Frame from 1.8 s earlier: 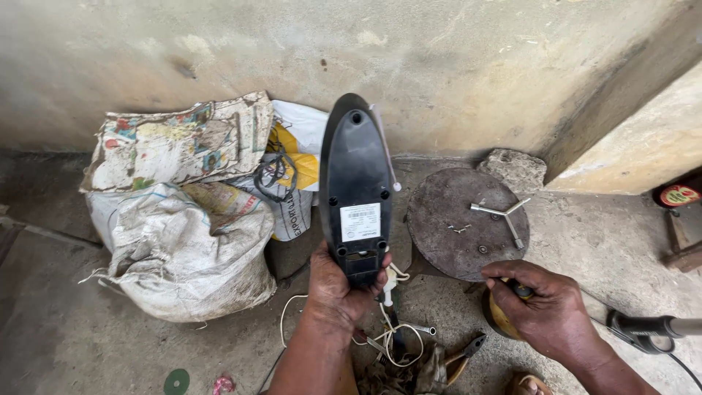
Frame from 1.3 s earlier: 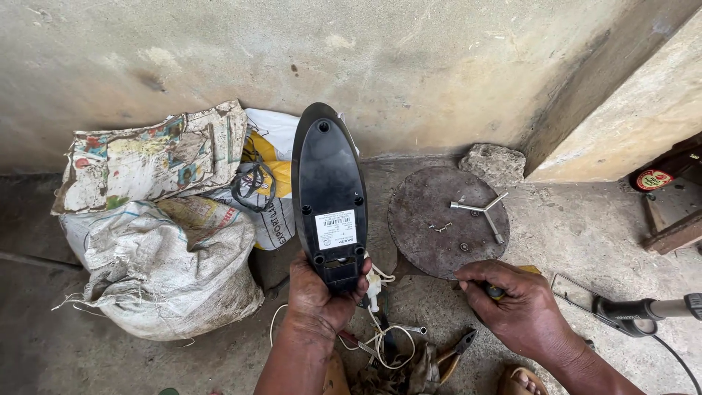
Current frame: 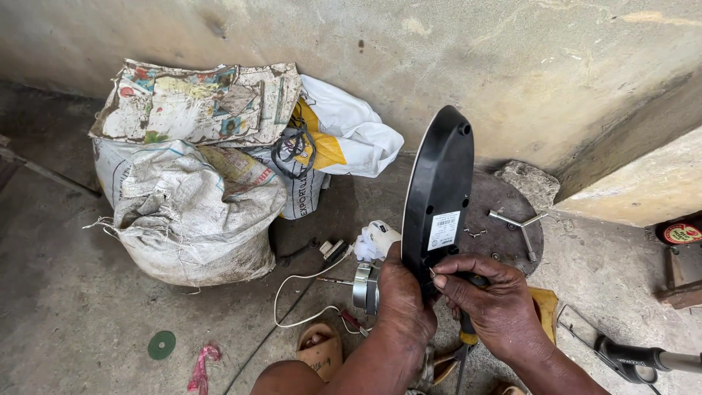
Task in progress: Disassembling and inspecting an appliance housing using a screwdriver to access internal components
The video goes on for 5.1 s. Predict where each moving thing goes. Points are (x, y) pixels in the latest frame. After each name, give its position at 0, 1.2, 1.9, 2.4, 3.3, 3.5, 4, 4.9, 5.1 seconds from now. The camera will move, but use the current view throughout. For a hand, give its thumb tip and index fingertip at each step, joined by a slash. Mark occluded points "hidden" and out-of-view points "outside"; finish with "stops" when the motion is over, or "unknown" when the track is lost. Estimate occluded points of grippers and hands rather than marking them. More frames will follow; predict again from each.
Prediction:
black oval appliance housing: (439, 195) (452, 200) (428, 189) (399, 175) stops
yellow and black screwdriver: (467, 332) (483, 288) (588, 314) (566, 293) (556, 303) (552, 302) (537, 320) (526, 321) (538, 318)
left hand: (404, 242)/(432, 238) (418, 246)/(437, 236) (409, 237)/(434, 232) (383, 225)/(417, 223) (374, 219)/(390, 213) (375, 220)/(390, 215) (371, 220)/(386, 215) (379, 216)/(390, 212) (383, 216)/(396, 214)
right hand: (438, 281)/(439, 271) (446, 273)/(445, 265) (693, 249)/(678, 244) (683, 258)/(658, 246) (633, 355)/(662, 330) (624, 349)/(655, 329) (579, 381)/(609, 368) (584, 392)/(615, 354) (615, 374)/(641, 346)

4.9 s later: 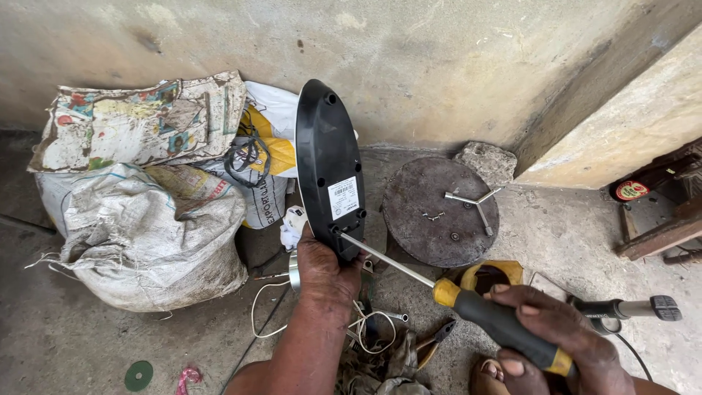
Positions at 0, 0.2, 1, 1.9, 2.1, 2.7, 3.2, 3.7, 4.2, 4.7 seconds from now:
yellow and black screwdriver: (452, 295) (459, 291) (438, 306) (447, 277) (440, 275) (426, 292) (431, 284) (428, 286) (431, 279) (428, 290)
left hand: (322, 214)/(333, 208) (325, 213)/(338, 209) (324, 216)/(348, 210) (322, 211)/(339, 207) (319, 218)/(335, 212) (316, 222)/(333, 216) (320, 219)/(335, 213) (320, 223)/(331, 214) (317, 222)/(334, 215) (315, 220)/(327, 214)
right hand: (507, 354)/(526, 313) (525, 333)/(547, 303) (513, 346)/(476, 308) (513, 327)/(514, 280) (514, 355)/(501, 273) (474, 362)/(487, 298) (487, 355)/(494, 291) (489, 371)/(497, 288) (468, 373)/(500, 268) (481, 364)/(497, 299)

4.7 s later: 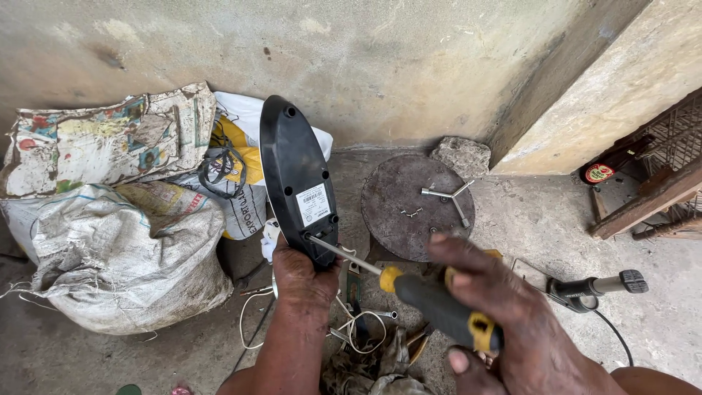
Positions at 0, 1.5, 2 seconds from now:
yellow and black screwdriver: (396, 282) (408, 272) (412, 271)
right hand: (451, 347)/(458, 284) (466, 321)/(467, 262) (472, 323)/(479, 265)

